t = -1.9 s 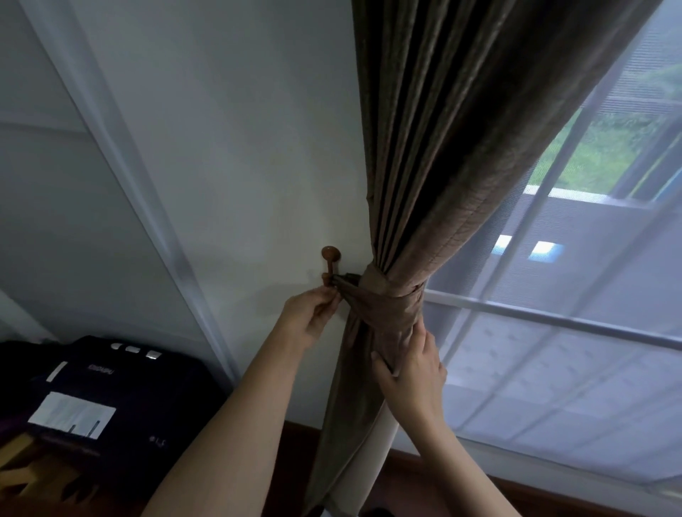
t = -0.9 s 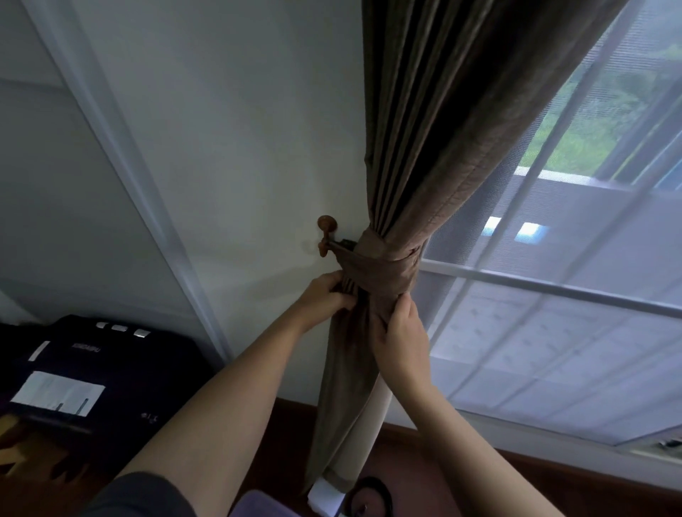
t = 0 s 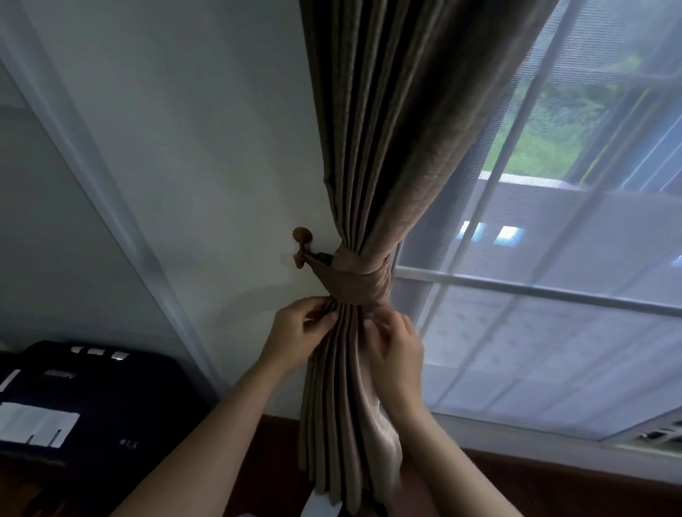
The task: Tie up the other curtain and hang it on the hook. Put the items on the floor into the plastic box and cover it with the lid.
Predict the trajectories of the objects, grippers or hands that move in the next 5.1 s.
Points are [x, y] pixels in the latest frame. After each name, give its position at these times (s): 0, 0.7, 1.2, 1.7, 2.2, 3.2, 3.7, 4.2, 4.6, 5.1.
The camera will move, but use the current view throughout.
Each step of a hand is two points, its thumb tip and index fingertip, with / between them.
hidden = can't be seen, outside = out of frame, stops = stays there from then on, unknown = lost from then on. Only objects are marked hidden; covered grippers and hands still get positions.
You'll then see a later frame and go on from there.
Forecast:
brown pleated curtain: [378, 192] [370, 196] [372, 188] [383, 188] [379, 190] [333, 458] stops
left hand: [331, 312]/[331, 305] [332, 333]/[321, 343] [320, 301]/[333, 309] [320, 283]/[335, 300] [317, 285]/[334, 293] outside outside outside outside outside
right hand: [370, 323]/[371, 318] [368, 302]/[366, 312] [389, 264]/[369, 277] [390, 277]/[383, 287] [397, 288]/[387, 296] [407, 506]/[408, 491] outside outside outside outside

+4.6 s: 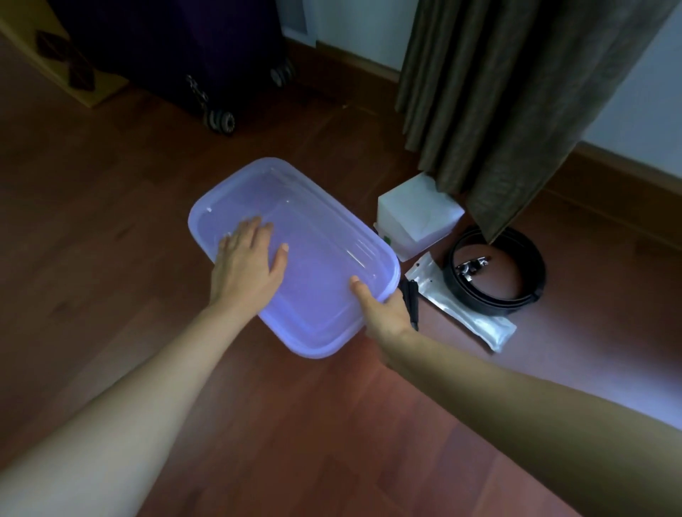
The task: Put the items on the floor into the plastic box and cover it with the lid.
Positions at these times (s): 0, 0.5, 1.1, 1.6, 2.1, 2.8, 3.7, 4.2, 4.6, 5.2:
translucent purple plastic box: [295, 260] [421, 395] [560, 460] [570, 457] [557, 454] [556, 474] [554, 476] [557, 478] [561, 476] [570, 483]
translucent purple plastic lid: [295, 256] [420, 382] [562, 450] [578, 446] outside outside outside stops
small white cardboard box: [418, 215] [418, 215] [418, 215] [418, 215] [418, 215] [418, 215] [418, 215] [386, 224] [471, 282] [542, 433]
left hand: [282, 245]/[266, 225] [388, 266]/[360, 251] [507, 330]/[473, 314] [523, 320]/[486, 307] [606, 354]/[595, 309] [548, 364]/[572, 359] [422, 244]/[405, 212] [403, 250]/[371, 216] [457, 333]/[439, 263] [504, 406]/[512, 413]
right hand: [350, 276]/[364, 279] [564, 416]/[539, 408] outside/[680, 483] outside outside outside outside outside stops

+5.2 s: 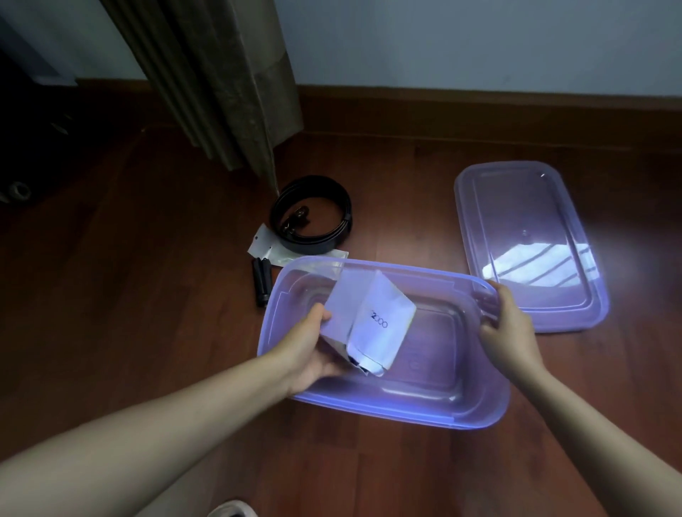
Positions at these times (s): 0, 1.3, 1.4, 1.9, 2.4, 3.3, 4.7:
small white cardboard box: [369, 320] [341, 309] stops
coiled black belt: [311, 214] [312, 214] [312, 214] [364, 201] [427, 326] [427, 350] [427, 350]
silver foil packet: [290, 252] [290, 252] [290, 252] [290, 252] [290, 252] [290, 252] [458, 306]
left hand: [331, 315]/[346, 317] [294, 252]/[310, 231] [300, 252]/[307, 241] [353, 253]/[356, 245] [390, 359]/[408, 364] [381, 241]/[370, 245] [424, 295]/[436, 296]
right hand: [490, 326]/[481, 284] [490, 324]/[480, 282] [490, 324]/[479, 282] [486, 299]/[476, 279] [495, 288]/[475, 275] [464, 326]/[476, 287] [473, 298]/[469, 287]

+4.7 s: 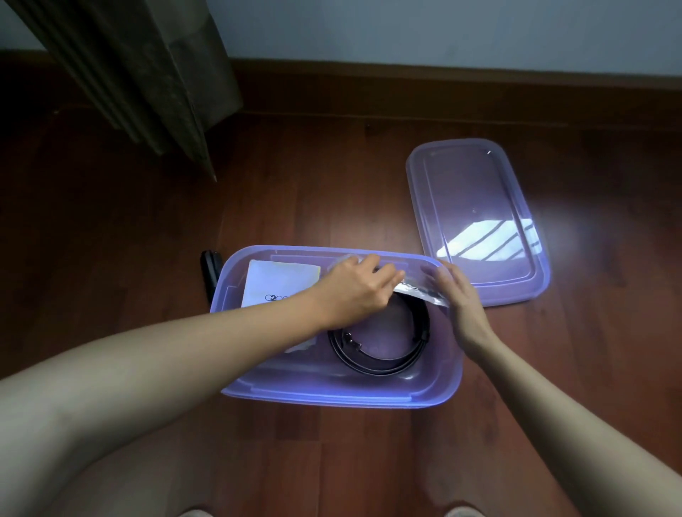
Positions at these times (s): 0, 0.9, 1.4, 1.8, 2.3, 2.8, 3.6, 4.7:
translucent purple plastic lid: [477, 221] [477, 221] [477, 221] [477, 221] [477, 221] [487, 218] [354, 251] [338, 327]
silver foil packet: [407, 288] [373, 291] [385, 291] stops
small black folded tripod: [211, 274] [211, 274] [216, 282] [214, 217] [409, 333] [401, 333] [385, 329] [385, 329]
left hand: [375, 279]/[388, 279] [333, 333]/[317, 273] [225, 251]/[201, 242] [242, 226]/[216, 201] [395, 324]/[401, 318] [393, 316]/[385, 315] [249, 214]/[243, 196] [237, 312]/[218, 292]
right hand: [424, 278]/[420, 267] [395, 313]/[367, 287] [421, 289]/[425, 257] [455, 273]/[451, 265] [472, 273]/[484, 301] [486, 270]/[508, 293] [465, 291]/[471, 255] [439, 310]/[453, 294]

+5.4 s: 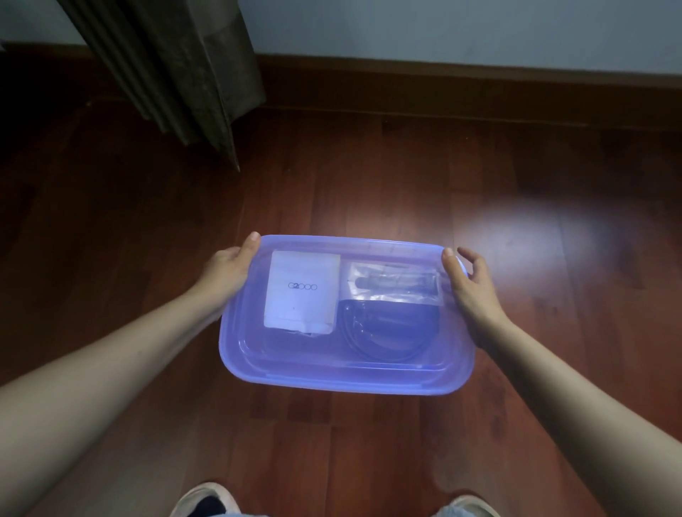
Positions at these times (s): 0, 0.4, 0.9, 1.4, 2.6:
translucent purple plastic box: [347, 319] [348, 319] [132, 281] [18, 236] [13, 108]
translucent purple plastic lid: [347, 310] [346, 316] [122, 274] [6, 226] [5, 96]
left hand: [259, 227]/[264, 261] [261, 330]/[256, 316] [9, 325]/[27, 319] [46, 253]/[40, 263] [29, 125]/[13, 147]
right hand: [444, 249]/[456, 244] [432, 341]/[436, 316] [229, 280]/[237, 259] [81, 227]/[121, 204] [93, 176]/[66, 129]

